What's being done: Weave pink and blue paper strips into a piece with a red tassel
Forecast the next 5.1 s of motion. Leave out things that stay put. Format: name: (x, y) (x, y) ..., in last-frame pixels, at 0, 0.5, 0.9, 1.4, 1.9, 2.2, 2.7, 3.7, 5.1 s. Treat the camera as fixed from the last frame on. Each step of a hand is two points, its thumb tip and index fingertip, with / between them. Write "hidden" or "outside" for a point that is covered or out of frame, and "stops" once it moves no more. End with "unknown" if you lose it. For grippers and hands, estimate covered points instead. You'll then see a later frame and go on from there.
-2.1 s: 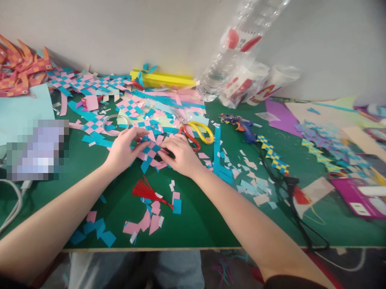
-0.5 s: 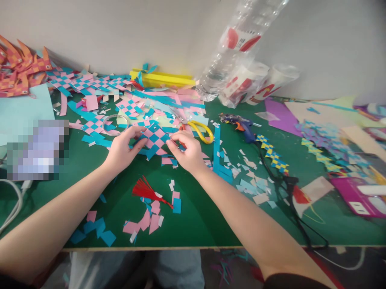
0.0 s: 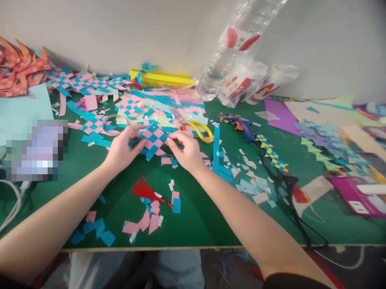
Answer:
thin roll of tape: (115, 124) (115, 124) (116, 123) (115, 124) (118, 121) (146, 127) (149, 126) (141, 127) (147, 140)
left hand: (145, 142)/(144, 129) (142, 140)/(144, 130) (129, 135)/(130, 125) (122, 135)/(127, 124) (126, 131)/(136, 123) (145, 142)/(154, 136) (149, 146)/(152, 142) (147, 143)/(148, 142) (152, 150)/(153, 150)
right hand: (168, 139)/(168, 146) (166, 141)/(168, 148) (165, 143)/(166, 147) (166, 142)/(164, 143) (159, 151)/(154, 147) (160, 149)/(154, 131) (162, 150)/(155, 128) (157, 157)/(148, 142) (157, 152)/(155, 151)

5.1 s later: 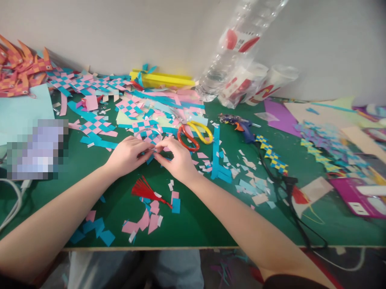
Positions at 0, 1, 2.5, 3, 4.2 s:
thin roll of tape: (147, 140) (149, 142) (152, 147) stops
right hand: (157, 152)/(155, 151) (156, 153)/(157, 157) (159, 156)/(157, 164) (159, 155)/(155, 162) (161, 152)/(158, 156)

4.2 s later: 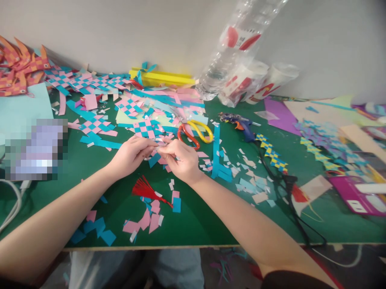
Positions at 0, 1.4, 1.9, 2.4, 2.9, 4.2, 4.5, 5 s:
thin roll of tape: (154, 145) (150, 141) (151, 141) (151, 141) (151, 141) (136, 133) stops
left hand: (152, 147)/(158, 148) (154, 150)/(157, 149) (154, 150)/(157, 151) (154, 150)/(157, 150) (154, 149)/(159, 150) (144, 140)/(150, 137) (150, 145)/(152, 145) (150, 147)/(150, 151)

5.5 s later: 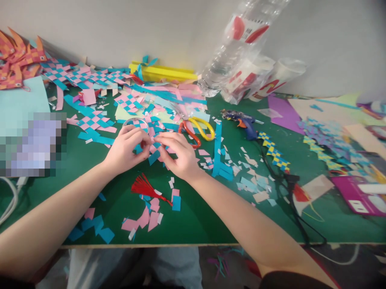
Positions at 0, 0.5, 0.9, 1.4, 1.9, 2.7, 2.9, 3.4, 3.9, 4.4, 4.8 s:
left hand: (147, 144)/(148, 147) (148, 143)/(149, 147) (149, 145)/(149, 148) (150, 145)/(151, 148) (149, 143)/(152, 145) (147, 142)/(152, 144) (145, 140)/(153, 135) (141, 137)/(146, 139) (139, 138)/(144, 140) (140, 140)/(145, 142) (163, 189)/(156, 177)
right hand: (161, 148)/(153, 142) (161, 147)/(158, 148) (160, 147)/(159, 149) (161, 147)/(160, 151) (161, 147)/(161, 152) (161, 147)/(162, 152) (162, 147)/(162, 152) (176, 133)/(177, 138) (189, 122)/(192, 127) (182, 127)/(184, 131) (178, 130)/(182, 134)

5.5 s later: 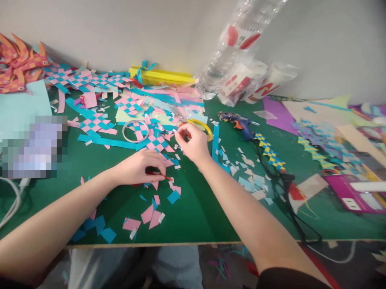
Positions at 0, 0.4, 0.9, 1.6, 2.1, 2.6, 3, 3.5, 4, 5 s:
red tassel: (151, 173) (145, 161) (144, 160) (145, 162) (143, 166) (142, 166) stops
left hand: (165, 177)/(163, 179) (158, 150)/(155, 148) (156, 146)/(153, 145) (158, 147)/(156, 148) (156, 147)/(155, 151) (156, 148)/(155, 152) (156, 148)/(155, 152) (156, 150)/(154, 153) (156, 151)/(154, 154) (158, 149)/(156, 152)
right hand: (177, 133)/(179, 138) (178, 132)/(179, 136) (163, 146)/(165, 150) (161, 146)/(162, 149) (159, 148)/(160, 152) (160, 148)/(155, 145) (161, 148)/(154, 147) (160, 148)/(154, 150) (160, 149)/(155, 150) (160, 148)/(157, 150)

